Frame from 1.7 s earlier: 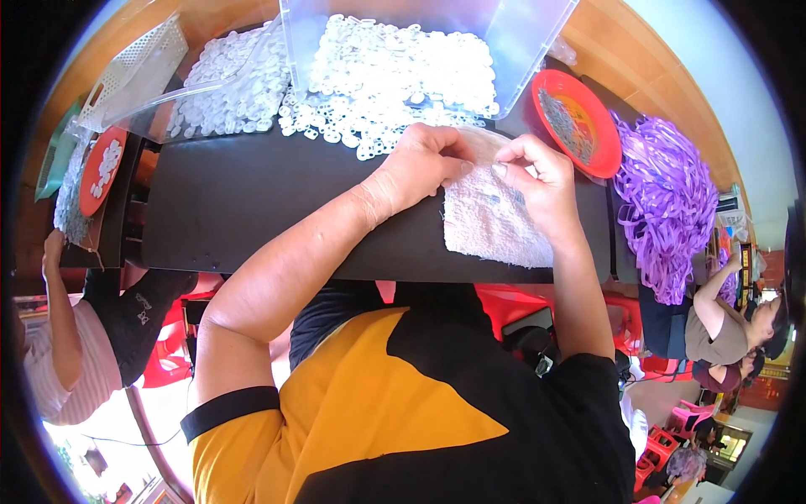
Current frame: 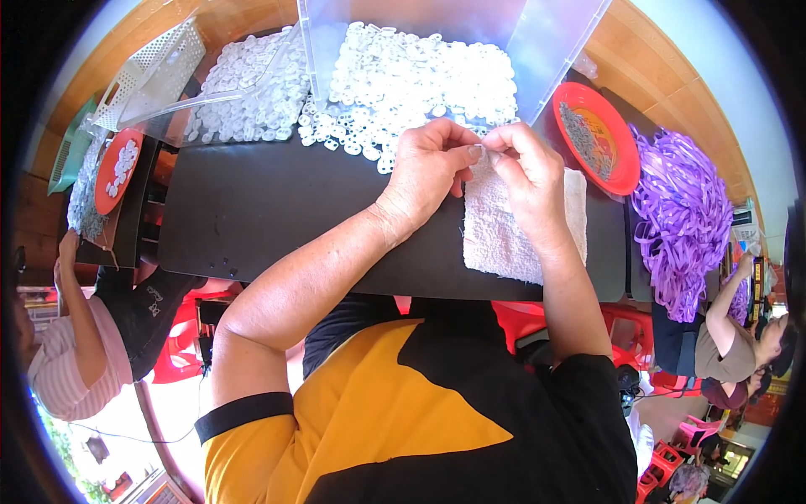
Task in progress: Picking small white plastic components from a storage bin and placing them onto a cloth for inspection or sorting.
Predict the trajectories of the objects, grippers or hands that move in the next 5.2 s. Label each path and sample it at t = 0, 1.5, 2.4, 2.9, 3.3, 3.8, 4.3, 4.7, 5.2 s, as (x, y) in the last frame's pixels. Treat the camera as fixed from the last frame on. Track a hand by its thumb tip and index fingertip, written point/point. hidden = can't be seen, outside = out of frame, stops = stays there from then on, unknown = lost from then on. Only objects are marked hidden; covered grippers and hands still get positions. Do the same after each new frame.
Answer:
white oval plastic cap: hidden hidden hidden hidden hidden hidden hidden (429, 83) (453, 99)
right hand: (503, 156)/(496, 142) (494, 152)/(498, 142) (497, 142)/(500, 134) (492, 152)/(495, 151) (504, 125)/(505, 122) (376, 112)/(372, 104) (385, 108)/(380, 104) (429, 87)/(431, 75) (439, 161)/(443, 153)

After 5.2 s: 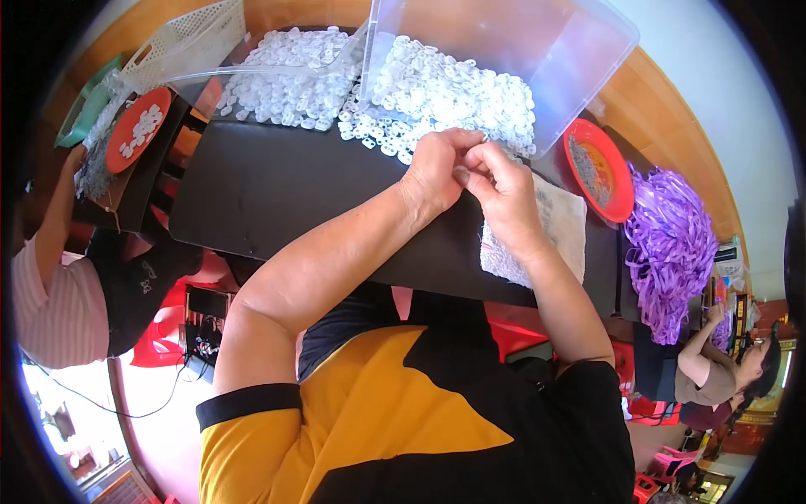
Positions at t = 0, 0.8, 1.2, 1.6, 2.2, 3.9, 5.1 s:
white oval plastic cap: (487, 119) (514, 147) (514, 148) (507, 148) (496, 153) (503, 154) hidden
left hand: (473, 133)/(479, 137) (493, 147)/(492, 154) (498, 150)/(495, 157) (499, 153)/(496, 157) (493, 157)/(489, 161) (499, 161)/(496, 168) (463, 105)/(468, 120)
right hand: (466, 172)/(471, 166) (520, 146)/(513, 154) (521, 148)/(513, 156) (514, 147)/(507, 156) (504, 153)/(499, 168) (511, 153)/(506, 167) (464, 194)/(470, 194)

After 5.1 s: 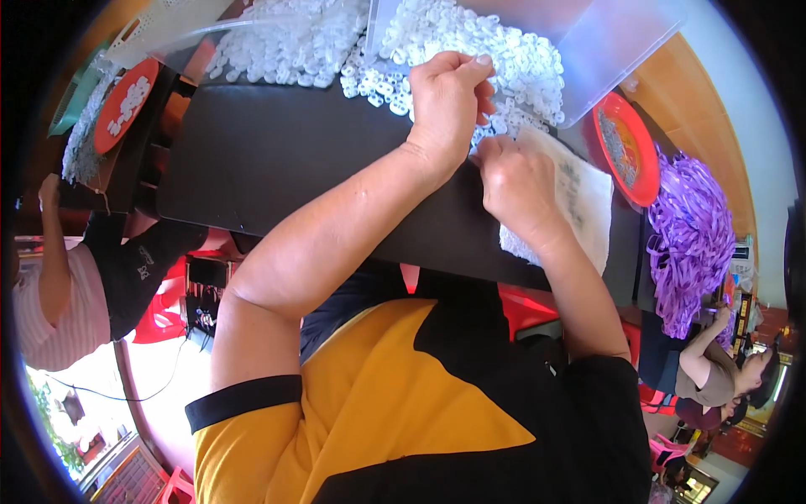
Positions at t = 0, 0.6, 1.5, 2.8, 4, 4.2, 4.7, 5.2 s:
small translucent plastic piece: hidden hidden hidden hidden hidden hidden (528, 151) (523, 127)
left hand: (484, 62)/(490, 79) (492, 69)/(495, 85) (534, 152)/(535, 128) outside (492, 156)/(490, 149) (518, 163)/(513, 158) (526, 142)/(520, 149) (517, 115)/(516, 125)
right hand: (481, 161)/(488, 162) (486, 163)/(482, 159) (551, 127)/(547, 138) (523, 148)/(527, 148) (555, 177)/(558, 176) (569, 177)/(571, 177) (545, 149)/(551, 151) (539, 131)/(541, 126)

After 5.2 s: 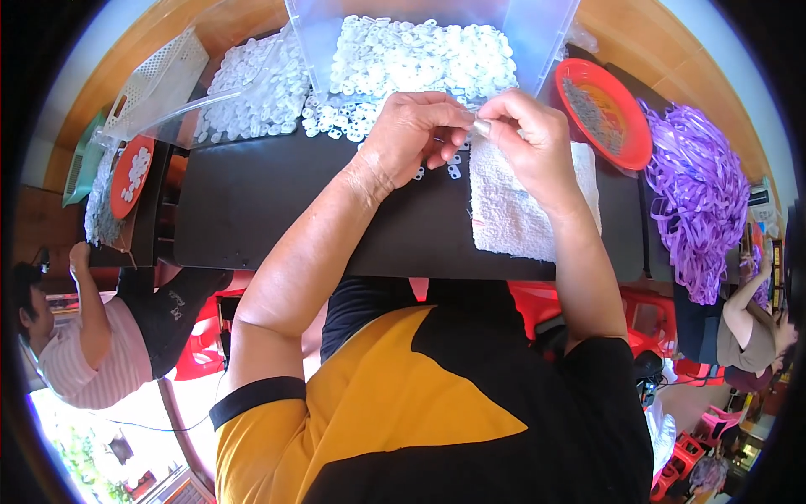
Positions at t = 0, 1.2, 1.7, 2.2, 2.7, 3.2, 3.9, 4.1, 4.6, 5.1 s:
left hand: (464, 113)/(466, 123) (465, 120)/(464, 112) (468, 116)/(469, 111) (471, 118)/(471, 112) (468, 116)/(467, 112) (469, 119)/(465, 119) (408, 76)/(410, 80) (417, 78)/(418, 81) (394, 65)/(394, 68) (391, 65)/(391, 69)
right hand: (491, 122)/(491, 117) (487, 130)/(490, 125) (486, 121)/(486, 118) (488, 121)/(491, 119) (482, 119)/(484, 118) (486, 120)/(489, 116) (490, 95)/(489, 91) (484, 83)/(479, 71) (435, 110)/(433, 96) (429, 106)/(425, 97)

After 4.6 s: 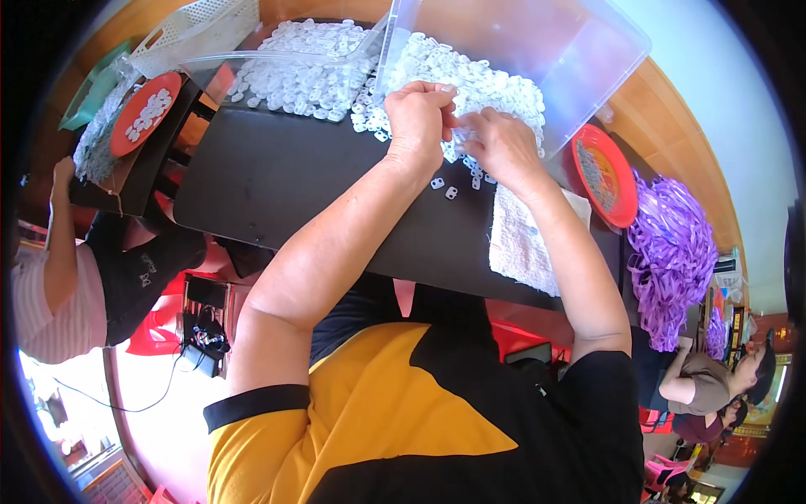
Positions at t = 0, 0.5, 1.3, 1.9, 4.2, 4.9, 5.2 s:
white oval plastic cap: hidden hidden (532, 220) hidden (513, 200) stops
left hand: (452, 91)/(450, 94) (449, 90)/(448, 93) (471, 114)/(469, 116) (479, 125)/(477, 128) (490, 128)/(487, 135) (480, 126)/(478, 130) (491, 128)/(487, 132)
right hand: (467, 141)/(469, 128) (464, 136)/(463, 126) (536, 200)/(524, 189) (529, 206)/(535, 205) (770, 357)/(744, 332) unknown

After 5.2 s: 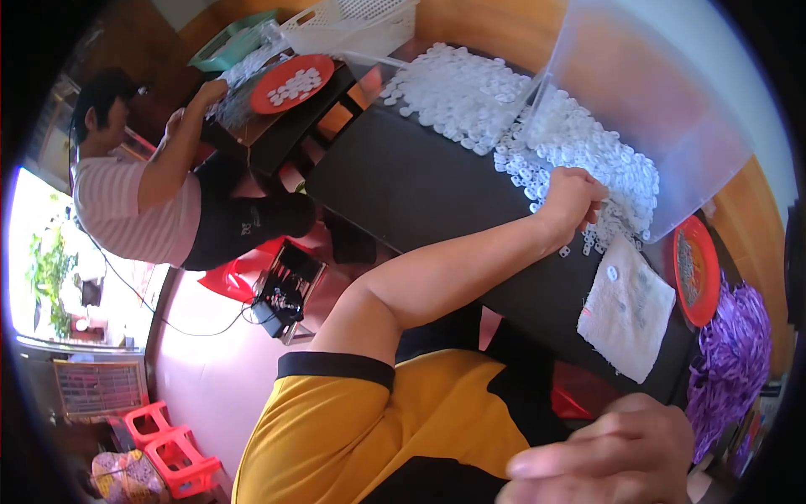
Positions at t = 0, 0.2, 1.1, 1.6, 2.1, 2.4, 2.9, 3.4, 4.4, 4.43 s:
white oval plastic cap: (612, 273) (612, 273) (604, 265) (630, 234) (629, 209) (624, 210) stops
left hand: (605, 197)/(601, 199) (595, 196)/(593, 198) (600, 199)/(597, 203) (614, 218)/(609, 221) (610, 205)/(606, 210) (609, 204)/(605, 209) (607, 206)/(602, 210) (613, 217)/(609, 220) (614, 208)/(610, 214) (614, 210)/(610, 215)
right hand: outside outside/(556, 500) (614, 272)/(615, 268) (631, 236)/(630, 236) (632, 207)/(625, 205) (627, 207)/(622, 211) (624, 210)/(618, 211) (628, 215)/(622, 214) stops

